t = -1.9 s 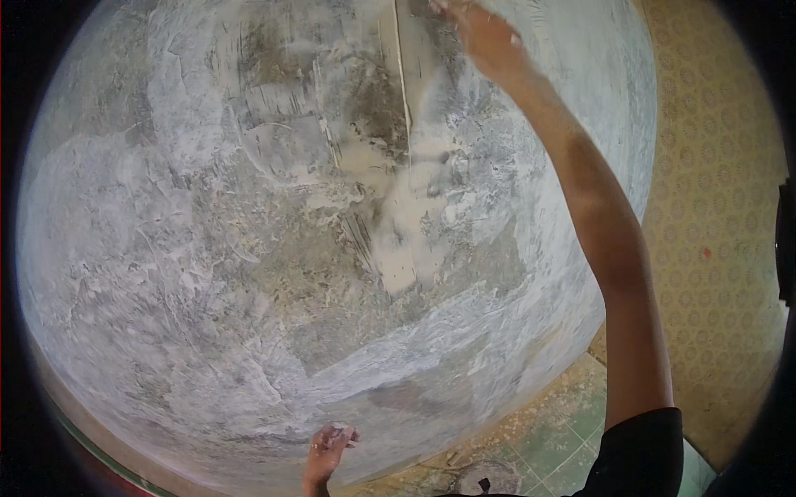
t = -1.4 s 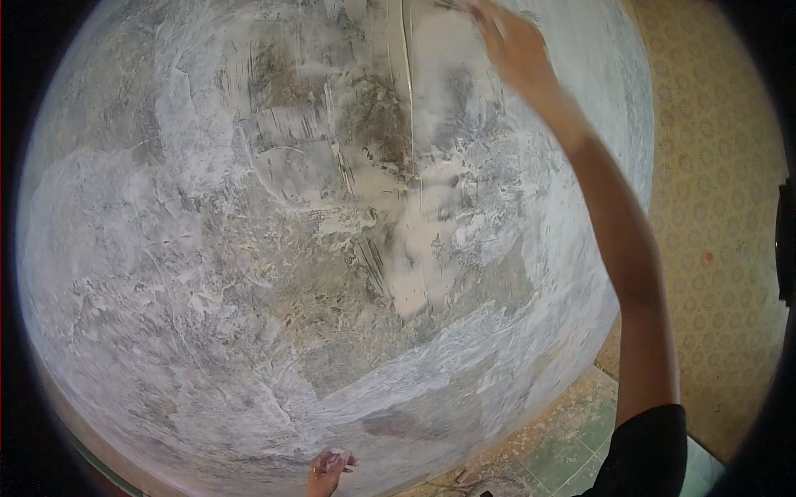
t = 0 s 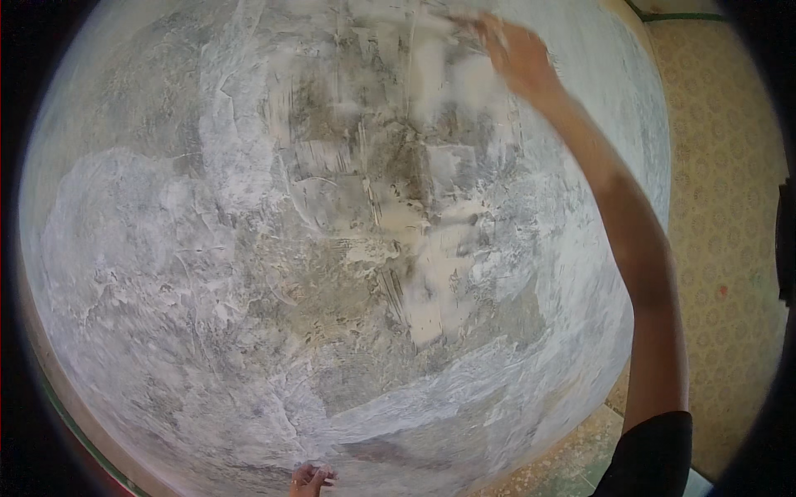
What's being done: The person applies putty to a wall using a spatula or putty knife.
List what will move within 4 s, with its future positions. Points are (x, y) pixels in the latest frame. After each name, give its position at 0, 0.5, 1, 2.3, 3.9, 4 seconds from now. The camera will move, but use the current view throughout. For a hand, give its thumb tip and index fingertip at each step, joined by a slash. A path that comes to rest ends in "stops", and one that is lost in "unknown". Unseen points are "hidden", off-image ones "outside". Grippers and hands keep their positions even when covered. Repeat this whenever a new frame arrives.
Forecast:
flat putty scraper: (473, 25) (421, 199) (459, 192) (406, 228) hidden hidden
left hand: (322, 472)/(323, 465) (324, 476)/(324, 469) (337, 474)/(335, 465) (318, 481)/(318, 473) (302, 476)/(308, 474) (302, 477)/(307, 475)
right hand: (488, 35)/(474, 14) (467, 201)/(441, 183) (482, 226)/(452, 213) (432, 245)/(401, 231) (407, 15)/outside (399, 25)/(386, 9)

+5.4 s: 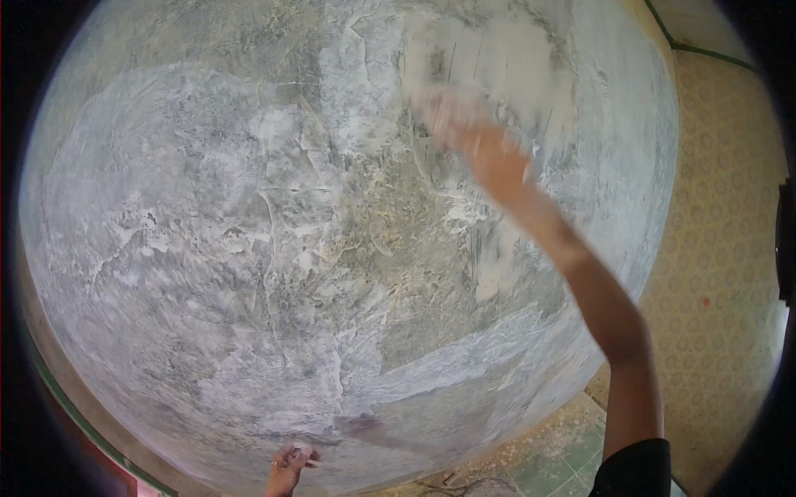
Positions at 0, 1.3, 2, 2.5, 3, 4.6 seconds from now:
flat putty scraper: (448, 109) (469, 196) (444, 207) outside (502, 203) (515, 271)
left hand: (305, 451)/(313, 452) (313, 455)/(313, 450) (320, 448)/(321, 446) (324, 445)/(329, 446) (332, 448)/(336, 450) (347, 461)/(352, 462)
right hand: (468, 150)/(447, 125) (489, 221)/(463, 190) (487, 203)/(464, 172) outside (511, 223)/(499, 201) (519, 294)/(512, 270)

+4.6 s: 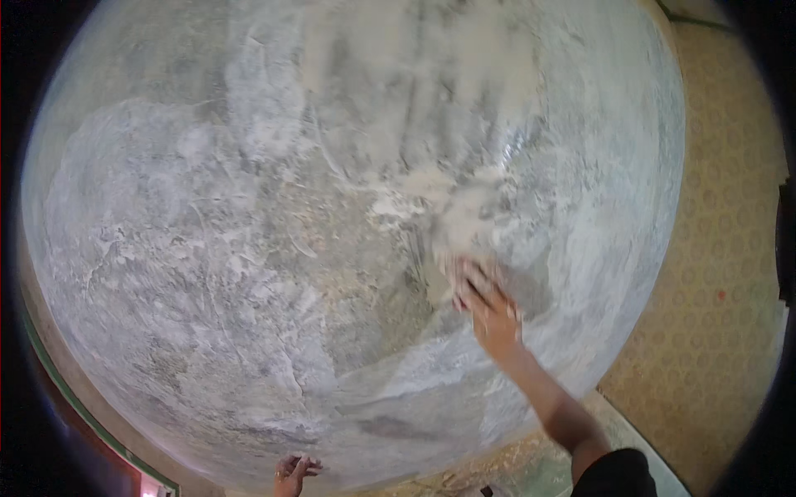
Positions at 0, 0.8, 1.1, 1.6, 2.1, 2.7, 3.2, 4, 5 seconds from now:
flat putty scraper: (469, 271) (358, 296) outside (393, 357) (471, 267) (487, 270) (502, 274) (516, 256) (532, 122)
left hand: (307, 460)/(315, 461) (267, 452)/(277, 452) (270, 440)/(272, 432) (258, 456)/(270, 454) (284, 449)/(291, 451) (335, 448)/(338, 451) (351, 454)/(351, 457) (366, 445)/(367, 448) (380, 440)/(381, 441)
right hand: (475, 297)/(464, 270) (388, 291)/(362, 262) outside (400, 381)/(391, 365) (475, 295)/(458, 269) (570, 145)/(566, 125) (513, 302)/(513, 281) (533, 274)/(519, 263) (551, 155)/(541, 128)

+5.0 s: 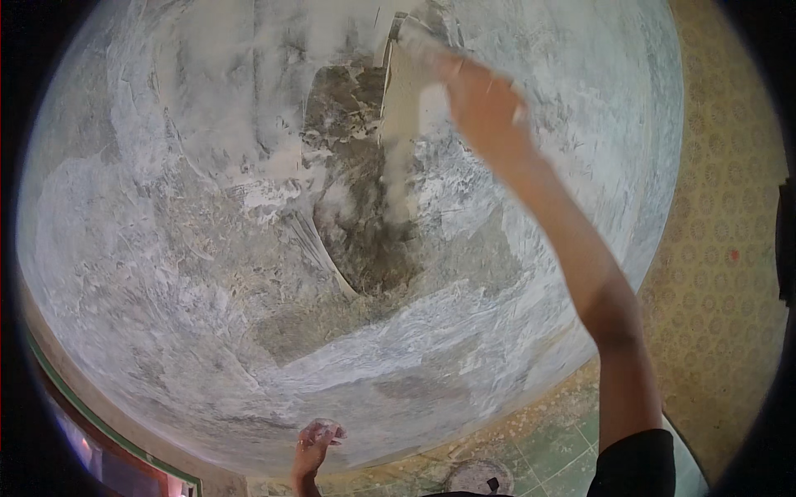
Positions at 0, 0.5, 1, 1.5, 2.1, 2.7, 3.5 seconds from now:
flat putty scraper: (429, 52) (396, 84) (395, 122) (386, 236) (379, 247) (392, 23) (275, 257)
left hand: (333, 428)/(337, 427) (336, 427)/(339, 427) (312, 441)/(317, 444) (322, 438)/(326, 438) (325, 439)/(328, 439) (318, 439)/(324, 435) (277, 446)/(285, 447)
right hand: (465, 89)/(444, 57) (443, 125)/(390, 100) (434, 156)/(394, 131) (414, 252)/(375, 244) (429, 197)/(395, 172) (412, 63)/(372, 39) (312, 269)/(275, 251)

